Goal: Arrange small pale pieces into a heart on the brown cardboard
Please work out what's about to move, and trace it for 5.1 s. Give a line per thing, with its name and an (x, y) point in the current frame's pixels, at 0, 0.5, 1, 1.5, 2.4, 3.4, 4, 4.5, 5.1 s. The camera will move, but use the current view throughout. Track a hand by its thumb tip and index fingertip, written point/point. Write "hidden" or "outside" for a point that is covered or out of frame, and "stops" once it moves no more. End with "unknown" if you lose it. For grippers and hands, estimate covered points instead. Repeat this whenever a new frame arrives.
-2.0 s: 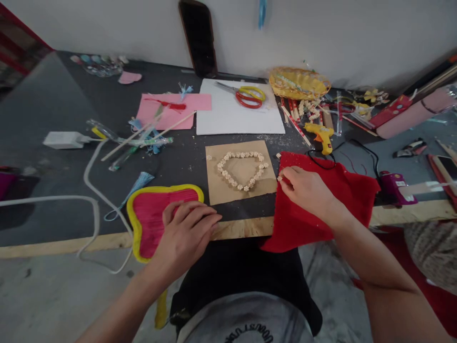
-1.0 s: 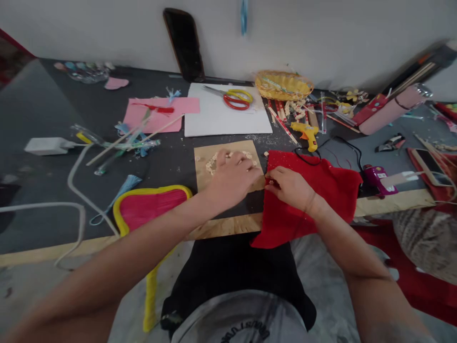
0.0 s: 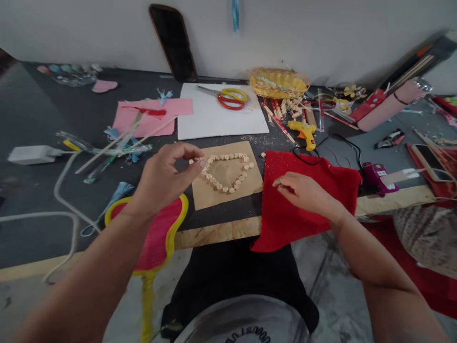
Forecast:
small pale flower-shaped piece: (279, 187) (269, 188) stops
left hand: (203, 159)/(203, 159) (227, 161)/(232, 162) (233, 170)/(241, 171) (234, 171)/(242, 172) (234, 172)/(243, 173) (239, 164)/(241, 149) (186, 130)/(178, 120) (190, 137)/(188, 128) (194, 138)/(195, 129)
right hand: (279, 186)/(273, 187) (257, 169)/(254, 167) (252, 165)/(252, 165) (252, 165)/(252, 166) (250, 165)/(251, 167) (250, 165)/(250, 166) (259, 174)/(259, 173) (251, 172)/(252, 174) (249, 174)/(251, 174)

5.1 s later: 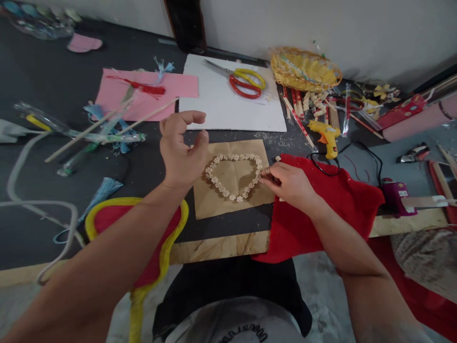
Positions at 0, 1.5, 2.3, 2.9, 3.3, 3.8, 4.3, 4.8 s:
small pale flower-shaped piece: (278, 158) (284, 155) (261, 226) (243, 259) (243, 253) (257, 224) (252, 223) (253, 223)
left hand: (201, 132)/(203, 121) (198, 153)/(202, 137) (222, 246)/(230, 233) (229, 255)/(228, 257) (229, 250)/(225, 255) (206, 211)/(217, 200) (225, 197)/(233, 189) (233, 199)/(235, 195)
right hand: (261, 180)/(263, 180) (284, 159)/(282, 158) (264, 230)/(259, 230) (236, 265)/(222, 265) (233, 263)/(221, 259) (258, 226)/(254, 226) (252, 227)/(252, 224) (285, 210)/(282, 205)

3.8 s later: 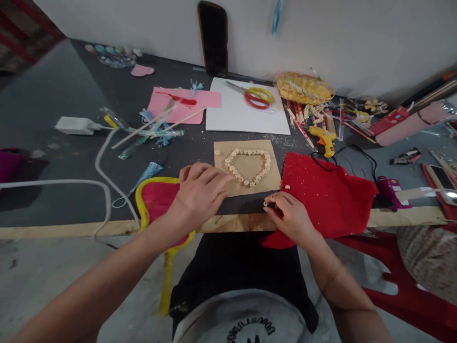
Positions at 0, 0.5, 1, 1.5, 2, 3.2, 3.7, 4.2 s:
small pale flower-shaped piece: (287, 187) (287, 187) (287, 186) (288, 189) (275, 193) stops
left hand: (225, 189)/(233, 182) (240, 182)/(246, 175) (245, 184)/(247, 182) (245, 182)/(247, 181) (247, 180)/(249, 182) (240, 181)/(245, 178) (247, 180)/(246, 183) (246, 178)/(245, 182)
right hand: (266, 206)/(263, 205) (261, 207)/(261, 205) (289, 191)/(286, 188) (288, 188)/(286, 188) (278, 193)/(275, 192) stops

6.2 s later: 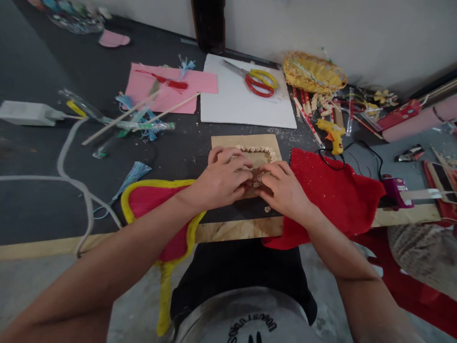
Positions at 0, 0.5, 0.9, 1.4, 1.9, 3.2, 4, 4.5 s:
right hand: (259, 187)/(258, 185) (266, 184)/(261, 185) (265, 184)/(261, 186) (267, 178)/(260, 180) (268, 180)/(262, 182) (268, 183)/(265, 184) (265, 183)/(262, 182) (263, 185)/(261, 186)

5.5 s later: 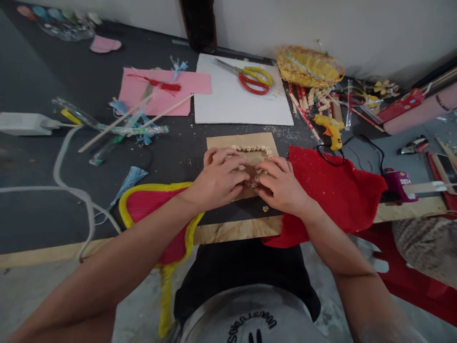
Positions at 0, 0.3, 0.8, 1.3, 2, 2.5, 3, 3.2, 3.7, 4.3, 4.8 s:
left hand: (241, 181)/(246, 181) (239, 181)/(243, 178) (242, 182)/(245, 182) (243, 179)/(247, 181) (240, 179)/(243, 179) (239, 177)/(242, 174) (233, 175)/(236, 161) (235, 177)/(239, 154) (232, 173)/(235, 168) (234, 175)/(240, 173) (222, 151)/(227, 147)
right hand: (257, 186)/(256, 187) (256, 188)/(255, 186) (256, 187)/(256, 185) (256, 187)/(256, 185) (255, 188)/(255, 183) (257, 187)/(257, 182) (260, 182)/(259, 180) (256, 184)/(254, 180) (249, 189)/(250, 180) (250, 186)/(253, 179) (285, 184)/(280, 184)

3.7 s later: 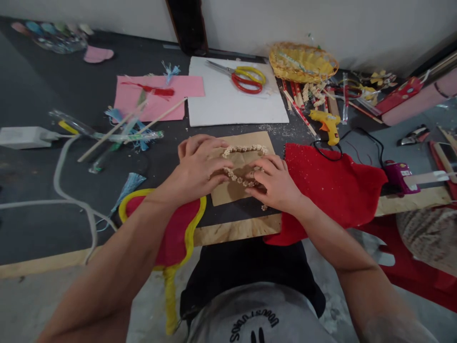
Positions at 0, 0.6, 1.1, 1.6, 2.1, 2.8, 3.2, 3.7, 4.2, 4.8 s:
left hand: (228, 174)/(232, 169) (230, 175)/(237, 173) (216, 153)/(222, 148) (235, 198)/(247, 194) (244, 214)/(248, 192) stops
right hand: (247, 189)/(247, 180) (247, 186)/(250, 179) (282, 182)/(277, 183) (265, 191)/(265, 191) (261, 195)/(260, 189) (263, 193)/(259, 188) (261, 193)/(259, 187) (265, 187)/(261, 183) (269, 182)/(263, 179) (273, 176)/(265, 170)

